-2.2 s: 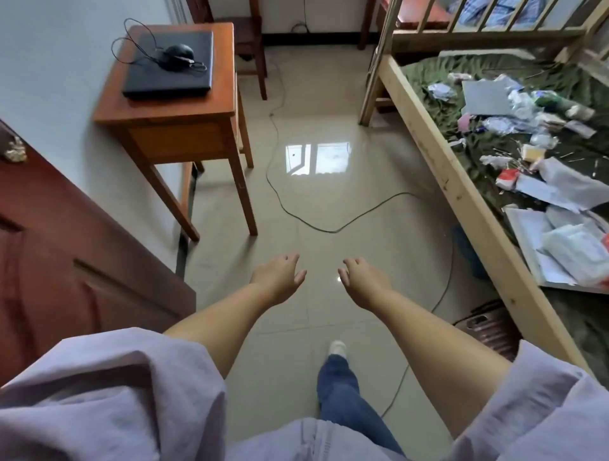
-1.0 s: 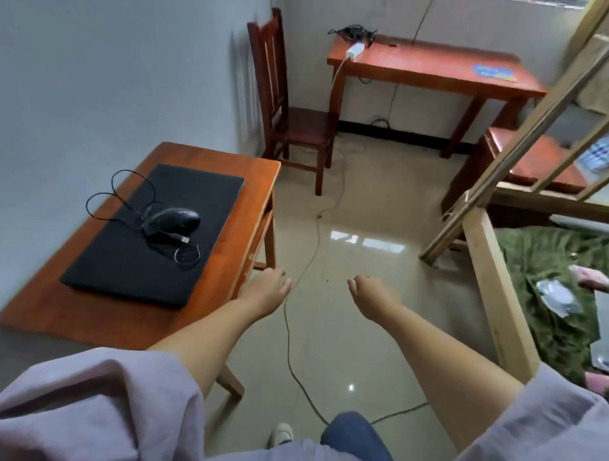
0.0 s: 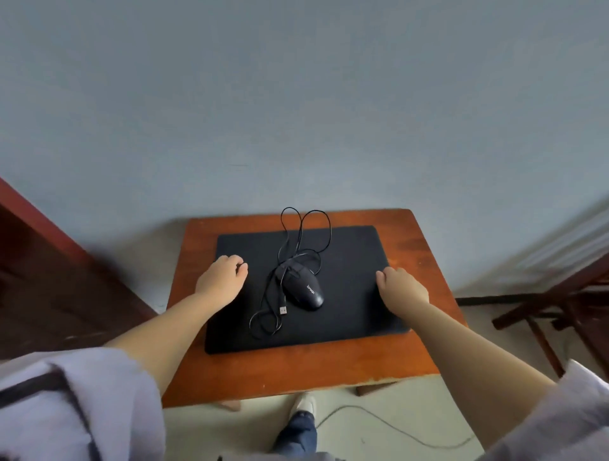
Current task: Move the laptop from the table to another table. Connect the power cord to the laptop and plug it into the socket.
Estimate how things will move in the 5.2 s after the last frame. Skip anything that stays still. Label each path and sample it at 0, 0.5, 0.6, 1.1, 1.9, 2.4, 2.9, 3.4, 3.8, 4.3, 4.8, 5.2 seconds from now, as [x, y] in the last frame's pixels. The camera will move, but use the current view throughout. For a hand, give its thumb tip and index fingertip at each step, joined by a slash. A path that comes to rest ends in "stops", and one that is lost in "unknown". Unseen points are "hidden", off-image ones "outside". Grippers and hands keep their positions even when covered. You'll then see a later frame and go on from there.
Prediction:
black Dell laptop: [304, 288] [306, 289] [306, 291] [346, 295] outside outside outside outside outside outside outside outside
black wired mouse: [301, 285] [301, 285] [301, 285] [344, 287] outside outside outside outside outside outside outside outside
left hand: [243, 261]/[242, 263] [227, 261]/[210, 263] [226, 258]/[207, 274] [283, 233]/[264, 255] outside outside outside outside outside outside outside outside
right hand: [385, 281]/[383, 282] [380, 255]/[391, 264] [379, 254]/[391, 266] [439, 273]/[439, 297] outside outside unknown

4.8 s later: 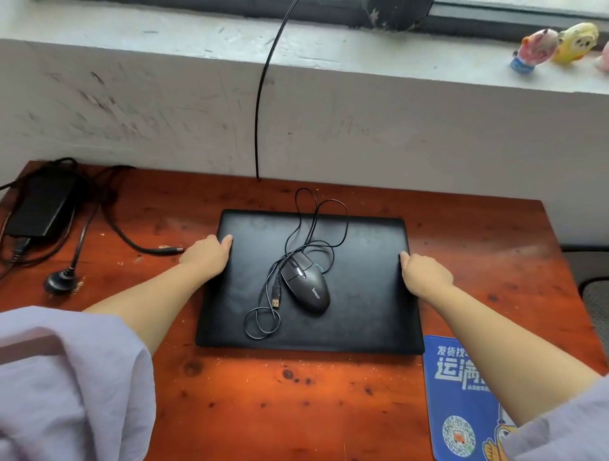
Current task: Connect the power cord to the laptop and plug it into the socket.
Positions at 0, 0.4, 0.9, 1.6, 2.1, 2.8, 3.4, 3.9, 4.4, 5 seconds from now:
black Dell laptop: [311, 280] [312, 282] [312, 282] [291, 269] [253, 253] [233, 244] outside stops
black wired mouse: [305, 281] [291, 275] [291, 275] [291, 275] [291, 275] [291, 275] [291, 275] [291, 275] hidden hidden
black power adapter with cord: [45, 204] [45, 204] [43, 204] [37, 201] [27, 198] [38, 201] [9, 205] outside outside outside
left hand: [227, 234]/[209, 246] [210, 261]/[205, 259] [165, 258]/[167, 245] [201, 223]/[204, 220] [207, 204]/[215, 202] [217, 222]/[216, 219] [155, 272]/[163, 268] outside [10, 376]/outside [2, 373]/outside
right hand: [408, 257]/[412, 262] [379, 227]/[385, 214] [242, 224]/[237, 211] [230, 193]/[246, 213] [234, 184]/[246, 202] [234, 203]/[244, 214] [180, 230]/[177, 231] [60, 272]/[67, 282] outside outside

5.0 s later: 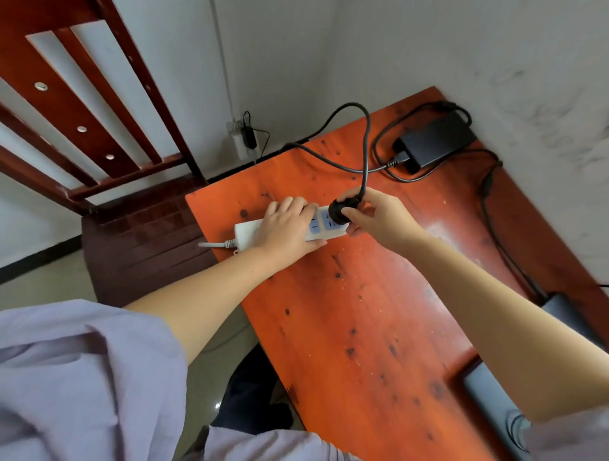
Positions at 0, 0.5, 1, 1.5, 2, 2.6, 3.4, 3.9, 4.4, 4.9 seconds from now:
right hand: [346, 210]/[339, 203] [344, 209]/[336, 205] [337, 208]/[334, 205] [339, 208]/[334, 204] [328, 202]/[331, 201] [330, 202]/[333, 201] [349, 194]/[347, 195] [342, 197]/[339, 201] [339, 202]/[338, 202] [329, 211]/[331, 209]

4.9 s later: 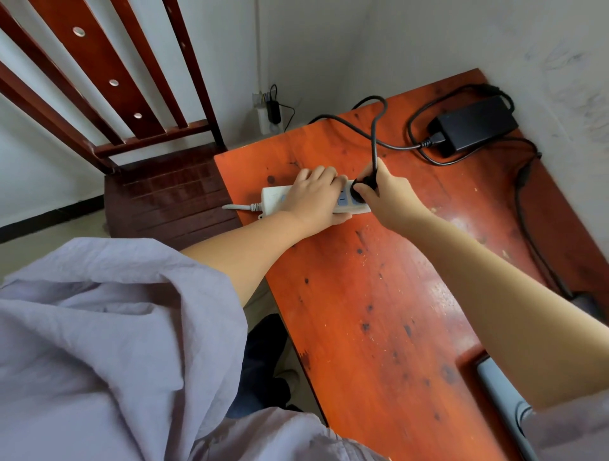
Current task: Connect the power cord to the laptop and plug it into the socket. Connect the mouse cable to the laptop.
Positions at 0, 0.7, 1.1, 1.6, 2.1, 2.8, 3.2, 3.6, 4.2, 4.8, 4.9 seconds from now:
black Dell laptop: [509, 399] [509, 399] [509, 399] [509, 399] [509, 399] [509, 399] [574, 435] [549, 413] [571, 431] [566, 432] [565, 433]
left hand: [349, 210]/[342, 175] [393, 244]/[394, 225] [535, 391]/[548, 372] [560, 399]/[563, 379] outside outside outside outside outside outside outside
right hand: [358, 184]/[361, 182] [466, 250]/[476, 237] outside outside outside outside outside outside outside outside outside

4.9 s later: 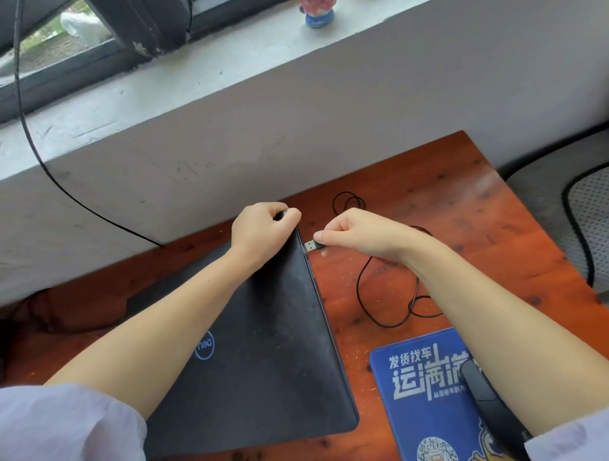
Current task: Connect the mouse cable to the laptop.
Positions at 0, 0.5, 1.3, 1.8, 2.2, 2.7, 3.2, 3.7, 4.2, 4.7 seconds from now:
black wired mouse: [494, 404] [490, 407] [494, 407] [495, 413] [498, 411] [499, 408] [502, 408] [500, 413] stops
left hand: [289, 212]/[274, 228] [287, 212]/[271, 227] [279, 209]/[264, 226] [282, 209]/[265, 227] [282, 209]/[264, 224] [287, 204]/[268, 229] [286, 209]/[269, 228] [284, 206]/[263, 225] [271, 203]/[251, 222] [273, 204]/[255, 224]
right hand: [308, 234]/[320, 257] [309, 228]/[322, 253] [308, 227]/[307, 237] [309, 228]/[311, 235] [307, 248]/[302, 243] [311, 245]/[303, 241] [306, 245]/[300, 239] [310, 247]/[301, 239] [305, 241]/[295, 235] [291, 245]/[284, 236]

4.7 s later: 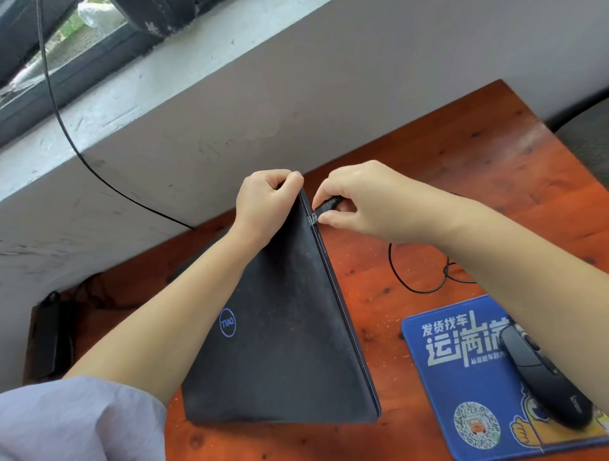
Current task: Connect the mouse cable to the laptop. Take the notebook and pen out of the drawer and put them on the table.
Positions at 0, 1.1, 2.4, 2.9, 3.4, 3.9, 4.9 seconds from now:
black Dell laptop: [272, 314] [276, 314] [259, 318] [259, 318] [259, 318] hidden hidden
left hand: [295, 175]/[278, 197] [306, 181]/[288, 203] [304, 258]/[299, 241] outside/[459, 441] outside outside outside
right hand: [314, 214]/[307, 206] [333, 215]/[334, 207] [417, 278]/[415, 288] outside outside outside outside

